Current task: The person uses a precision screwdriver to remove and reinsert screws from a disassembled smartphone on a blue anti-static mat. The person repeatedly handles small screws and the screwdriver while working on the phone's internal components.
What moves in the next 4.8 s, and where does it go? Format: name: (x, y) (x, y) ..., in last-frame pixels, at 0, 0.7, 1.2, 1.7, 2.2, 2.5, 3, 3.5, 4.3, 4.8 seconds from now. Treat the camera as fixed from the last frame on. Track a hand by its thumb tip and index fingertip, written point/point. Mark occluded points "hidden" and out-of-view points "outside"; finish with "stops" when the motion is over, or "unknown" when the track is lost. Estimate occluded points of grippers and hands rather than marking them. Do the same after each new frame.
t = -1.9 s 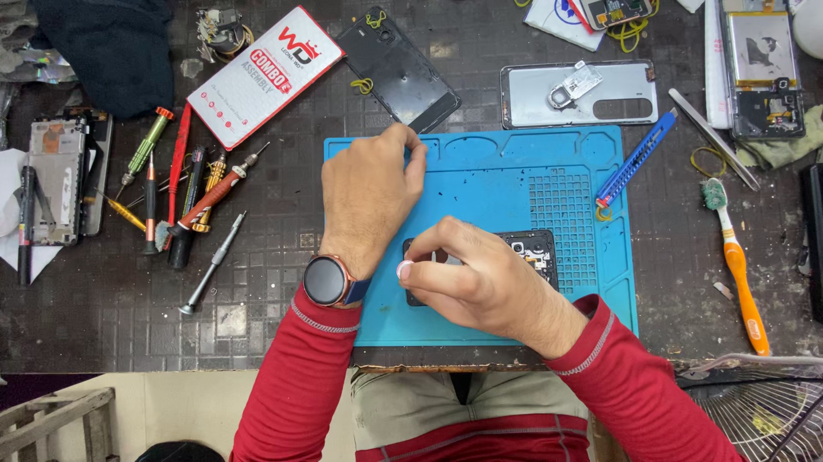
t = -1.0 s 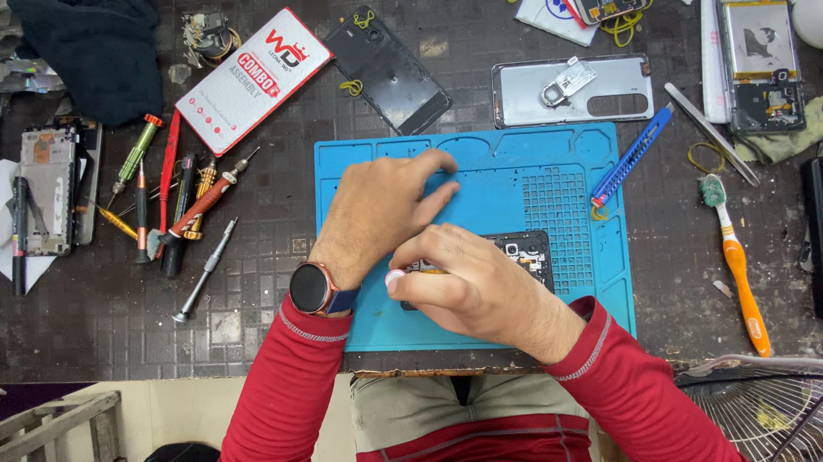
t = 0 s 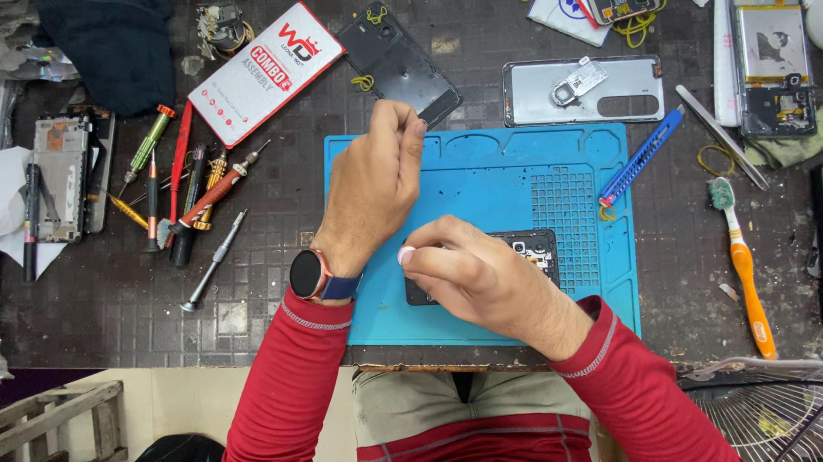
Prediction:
red precision screwdriver: (408, 257) (411, 253) (413, 251) (420, 245) (406, 242) (410, 245) (405, 250) (563, 172) (577, 168) (577, 168)
left hand: (420, 120)/(408, 122) (419, 122)/(422, 129) (425, 123)/(411, 145) (415, 116)/(412, 134) (418, 119)/(415, 139) (416, 118)/(416, 141) (413, 111)/(422, 148) (448, 135)/(451, 174) (480, 158)/(486, 195) (481, 160)/(486, 198)
right hand: (411, 277)/(408, 249) (402, 271)/(412, 241) (413, 269)/(422, 244) (410, 262)/(425, 236) (411, 270)/(416, 239) (408, 264)/(424, 235) (406, 275)/(413, 244) (509, 181)/(607, 154) (536, 163)/(641, 157) (536, 162)/(638, 157)

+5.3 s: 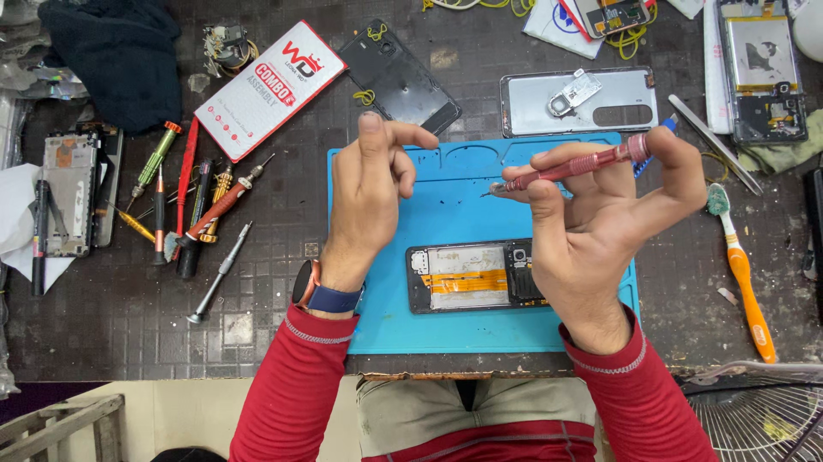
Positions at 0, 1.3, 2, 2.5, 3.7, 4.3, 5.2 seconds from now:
red precision screwdriver: (571, 168) (589, 217) (591, 229) (596, 232) (590, 234) (588, 237) (615, 209)
left hand: (369, 117)/(430, 148) (378, 114)/(413, 153) (433, 163)/(432, 164) (426, 207)/(436, 191) (445, 184)/(436, 177) (450, 191)/(440, 187) (450, 171)/(447, 182)
right hand: (534, 167)/(632, 145) (563, 233)/(620, 190) (585, 238)/(645, 210) (586, 235)/(649, 210) (587, 238)/(648, 224) (587, 240)/(644, 222) (593, 222)/(640, 194)

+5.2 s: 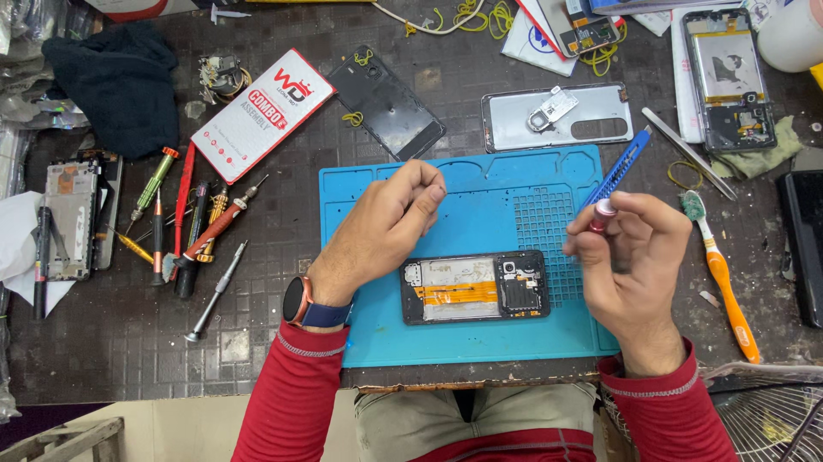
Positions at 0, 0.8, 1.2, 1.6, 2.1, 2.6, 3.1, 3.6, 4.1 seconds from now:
red precision screwdriver: (599, 219) (569, 245) (558, 206) (513, 200) (509, 203) (518, 193) (517, 198) stops
left hand: (441, 187)/(439, 198) (452, 197)/(460, 218) (436, 182)/(443, 191) (430, 174)/(432, 175) (444, 191)/(440, 188) (466, 190)/(480, 188) (473, 200)/(481, 196) (470, 195)/(480, 197) (475, 199)/(473, 213)
right hand: (579, 233)/(622, 204) (550, 237)/(572, 219) (534, 212)/(540, 188) (502, 213)/(501, 192) (498, 211)/(499, 197) (501, 200)/(502, 184) (491, 201)/(499, 187) (500, 198)/(499, 186) (494, 202)/(499, 188)

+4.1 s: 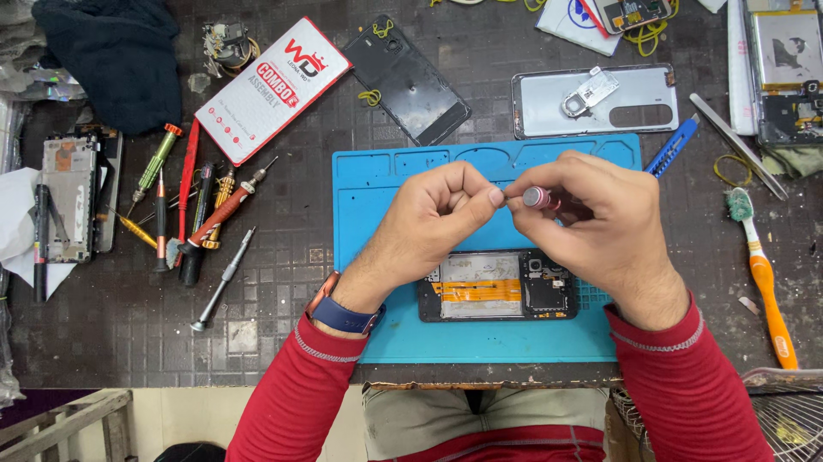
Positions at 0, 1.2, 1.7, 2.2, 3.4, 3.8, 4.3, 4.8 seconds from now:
red precision screwdriver: (547, 200) (547, 192) (543, 188) (622, 149) (626, 171) (627, 181) (714, 157) (660, 284)
tiny black screw: hidden hidden hidden (512, 197) (518, 202) (511, 203) (581, 181) hidden
left hand: (496, 196)/(492, 211) (502, 204)/(500, 211) (501, 206)/(496, 214) (504, 196)/(514, 200) (501, 207)/(521, 199) (497, 197)/(523, 191) (470, 173)/(497, 182) (463, 167)/(469, 182)
right hand: (517, 201)/(523, 186) (524, 197)/(531, 198) (521, 201)/(535, 192) (594, 162)/(590, 158) (581, 165)/(681, 137) (576, 178)/(679, 150) (667, 165)/(715, 134) (630, 297)/(720, 249)

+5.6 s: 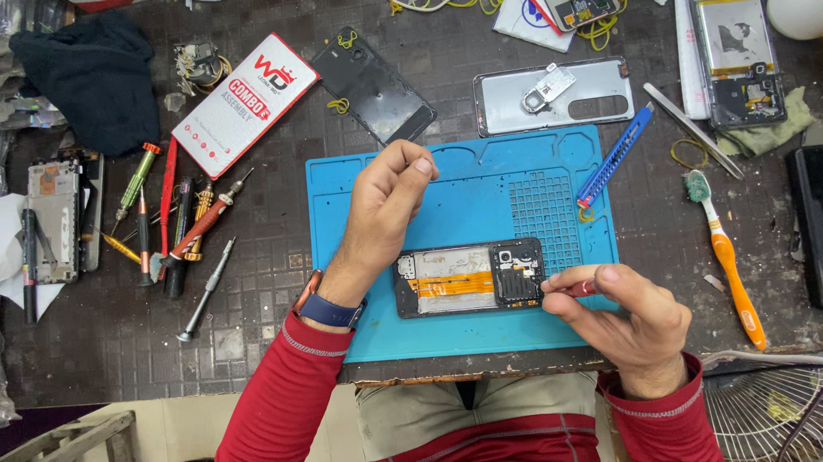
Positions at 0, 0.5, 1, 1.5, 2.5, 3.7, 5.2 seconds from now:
red precision screwdriver: (579, 289) (574, 298) (576, 297) (569, 299) (579, 301) (573, 316) (579, 310)
left hand: (425, 162)/(433, 179) (412, 157)/(422, 172) (406, 156)/(406, 166) (361, 135)/(355, 144) (395, 172)/(390, 161) (341, 132)/(355, 144) (355, 138)/(375, 172)
right hand: (548, 302)/(605, 263) (564, 302)/(599, 283) (572, 308)/(614, 283) (580, 307)/(609, 289) (580, 313)/(622, 293) (564, 321)/(603, 310) (564, 321)/(607, 311)

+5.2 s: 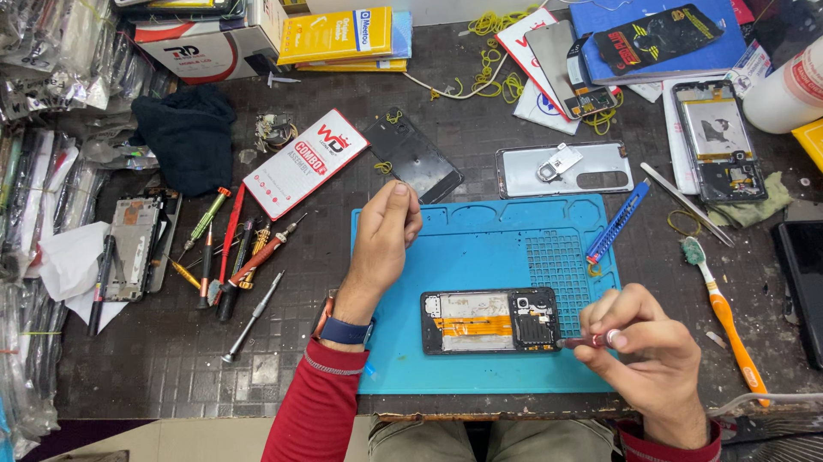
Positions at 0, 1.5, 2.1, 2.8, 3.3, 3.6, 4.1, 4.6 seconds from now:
red precision screwdriver: (589, 341) (598, 320) (597, 320) (589, 327) (579, 329) (578, 330) (576, 334) (580, 340)
left hand: (402, 186)/(415, 214) (519, 279)/(518, 301) (520, 283)/(521, 302) (509, 255)/(526, 271) stops
right hand: (576, 354)/(614, 341) (584, 321)/(638, 324) (580, 319)/(635, 323) (574, 340)/(631, 304) (561, 346)/(603, 308) (557, 346)/(600, 312) (570, 337)/(605, 321) (568, 347)/(617, 324)

